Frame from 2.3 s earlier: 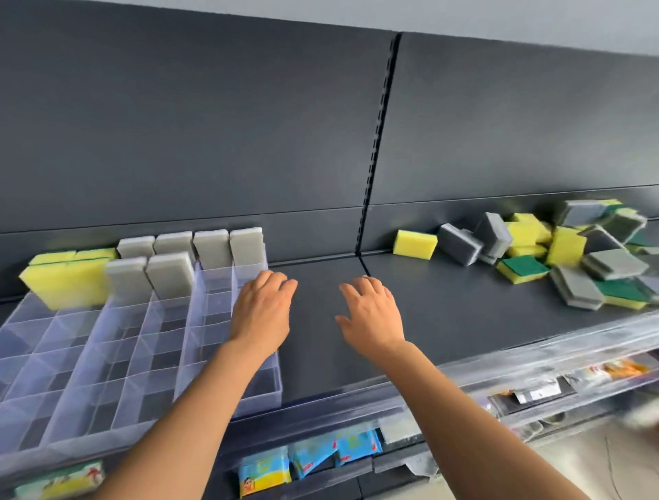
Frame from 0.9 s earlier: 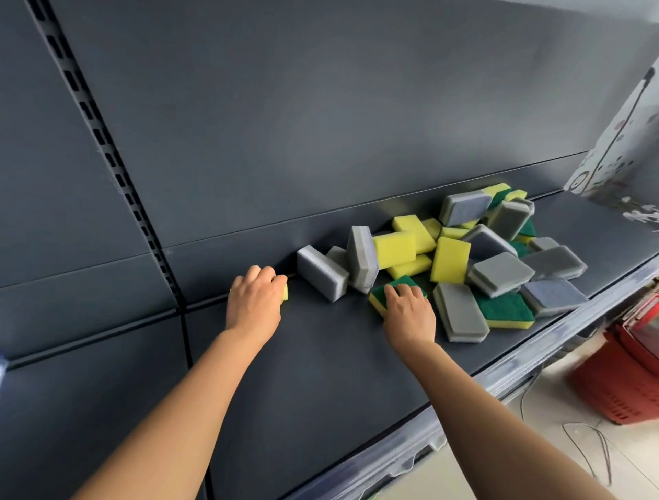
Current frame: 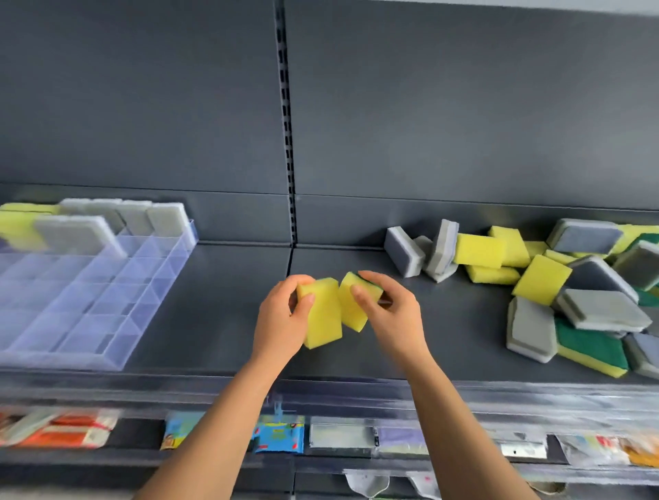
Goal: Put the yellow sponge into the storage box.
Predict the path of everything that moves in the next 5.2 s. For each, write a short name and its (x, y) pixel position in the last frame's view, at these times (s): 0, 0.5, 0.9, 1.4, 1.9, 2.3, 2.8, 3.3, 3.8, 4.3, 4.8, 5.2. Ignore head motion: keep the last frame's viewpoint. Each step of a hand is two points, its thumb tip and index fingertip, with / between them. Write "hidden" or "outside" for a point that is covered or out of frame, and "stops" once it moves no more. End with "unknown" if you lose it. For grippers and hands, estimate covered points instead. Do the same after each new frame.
yellow sponge with green pad: (321, 312) (142, 347) outside outside outside outside outside outside (9, 242) outside stops
yellow sponge with green pad: (357, 301) (160, 322) outside outside outside outside (5, 238) (15, 239) (18, 239) (22, 239) stops
left hand: (308, 295)/(315, 283) (131, 327)/(131, 313) outside outside outside outside outside outside outside (6, 249)/(13, 223) (111, 302)/(129, 275) (217, 333)/(230, 311)
right hand: (356, 287)/(356, 275) (182, 304)/(183, 280) outside outside outside outside/(4, 203) (19, 249)/(26, 230) (25, 246)/(30, 227) (24, 247)/(26, 224) (44, 253)/(51, 224) (159, 323)/(178, 294) (264, 359)/(288, 326)

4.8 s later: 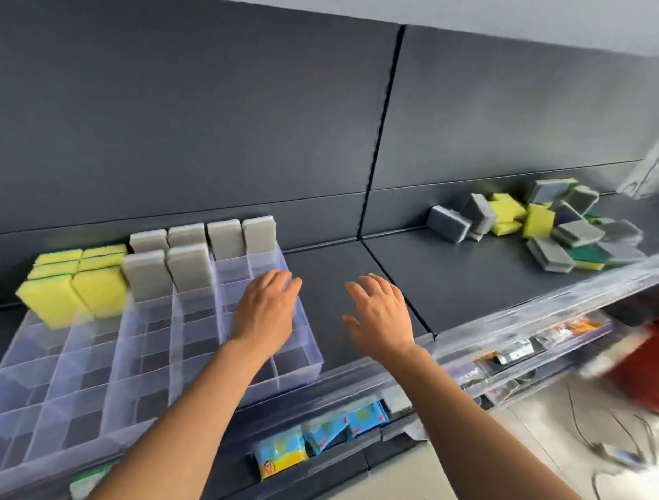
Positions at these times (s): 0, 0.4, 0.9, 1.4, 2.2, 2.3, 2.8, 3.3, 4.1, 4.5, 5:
yellow sponge with green pad: (501, 210) (501, 210) (501, 210) (501, 210) (522, 210) (531, 205) (543, 225) (484, 269) (314, 379) (182, 372) (76, 333)
yellow sponge with green pad: (588, 256) (588, 256) (588, 256) (588, 256) (579, 248) (585, 242) (564, 214) (503, 247) (344, 330) (216, 322) (124, 292)
left hand: (276, 321)/(291, 289) (393, 315)/(403, 292) (482, 285)/(492, 269) (520, 238)/(525, 226) (523, 208)/(521, 198) (535, 204)/(530, 190) (542, 212)/(540, 201) (477, 254)/(473, 243) (292, 369)/(287, 355) (155, 360)/(152, 343) (51, 319)/(48, 304)
right hand: (346, 321)/(352, 291) (449, 319)/(454, 290) (533, 290)/(541, 271) (583, 268)/(582, 254) (571, 240)/(568, 234) (576, 228)/(573, 230) (563, 199)/(556, 194) (491, 234)/(489, 226) (327, 311)/(327, 298) (201, 308)/(200, 291) (117, 283)/(117, 260)

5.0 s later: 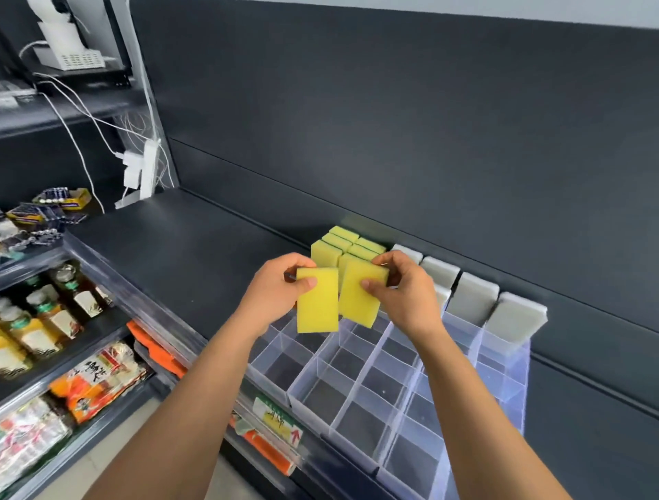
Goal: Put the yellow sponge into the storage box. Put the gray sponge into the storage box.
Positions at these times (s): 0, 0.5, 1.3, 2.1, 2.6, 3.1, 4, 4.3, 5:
yellow sponge with green pad: (317, 300) (308, 259) (317, 259) (316, 270) stops
yellow sponge with green pad: (361, 292) (347, 270) (342, 285) stops
left hand: (313, 278)/(318, 268) (307, 242)/(313, 233) (315, 250)/(322, 243) (314, 267)/(326, 255) (393, 359)/(420, 335) outside outside outside outside
right hand: (362, 281)/(373, 263) (351, 254)/(358, 240) (348, 279)/(353, 271) (357, 299)/(360, 272) (460, 427)/(498, 391) outside outside outside outside

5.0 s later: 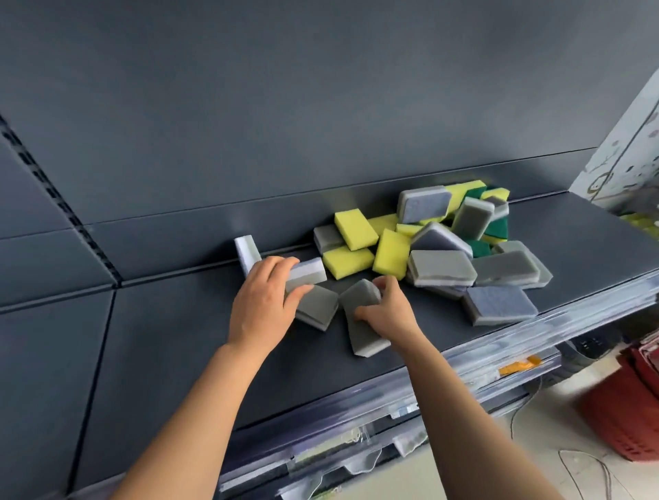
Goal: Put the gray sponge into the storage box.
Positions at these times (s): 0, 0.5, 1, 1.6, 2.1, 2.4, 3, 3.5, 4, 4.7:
gray sponge: (304, 274) (232, 329) (25, 445) outside outside outside outside outside outside outside
gray sponge: (364, 316) (296, 306) (103, 401) outside outside outside outside outside outside outside
left hand: (309, 280)/(294, 262) (197, 316)/(197, 292) outside outside outside outside outside outside outside outside
right hand: (353, 311)/(373, 281) (294, 288)/(300, 264) (73, 390)/(77, 353) outside outside outside outside outside outside outside

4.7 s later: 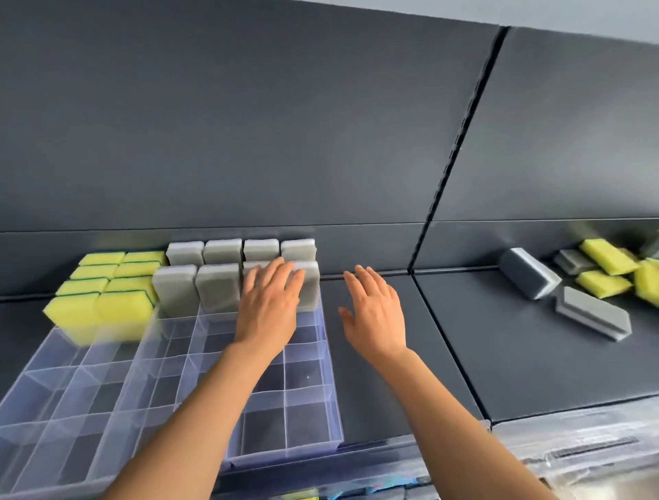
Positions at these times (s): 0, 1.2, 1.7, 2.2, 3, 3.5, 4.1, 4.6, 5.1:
gray sponge: (529, 273) (529, 273) (526, 266) (534, 293) (479, 393) (336, 454) (187, 363) (148, 311) (157, 314)
gray sponge: (593, 313) (593, 313) (580, 310) (610, 325) (553, 374) (423, 441) (272, 346) (216, 303) (214, 324)
left hand: (283, 305)/(295, 277) (568, 323)/(572, 290) (569, 285)/(548, 273) (549, 300)/(539, 282) (485, 394)/(474, 381) (322, 470)/(304, 434) (169, 362)/(149, 334) (128, 309)/(128, 278) (139, 305)/(151, 277)
right hand: (344, 320)/(350, 282) (616, 349)/(623, 321) (582, 310)/(586, 293) (599, 317)/(604, 290) (542, 353)/(537, 321) (407, 411)/(404, 368) (266, 324)/(277, 292) (226, 299)/(220, 272) (231, 322)/(220, 298)

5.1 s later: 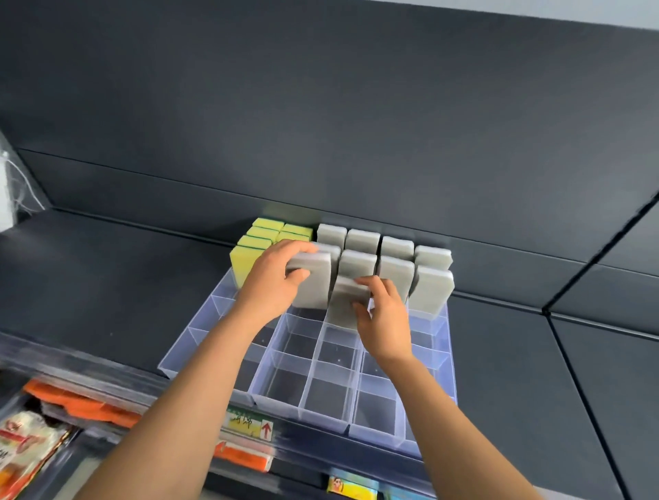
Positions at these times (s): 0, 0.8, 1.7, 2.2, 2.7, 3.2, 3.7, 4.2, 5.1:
gray sponge: (311, 279) (317, 295) (307, 292) hidden hidden hidden hidden hidden hidden
left hand: (302, 268)/(315, 248) (299, 299)/(315, 281) (394, 346)/(423, 323) (600, 451)/(639, 427) outside outside outside outside outside
right hand: (360, 305)/(356, 281) (360, 310)/(352, 286) (460, 381)/(487, 347) outside outside outside outside outside outside

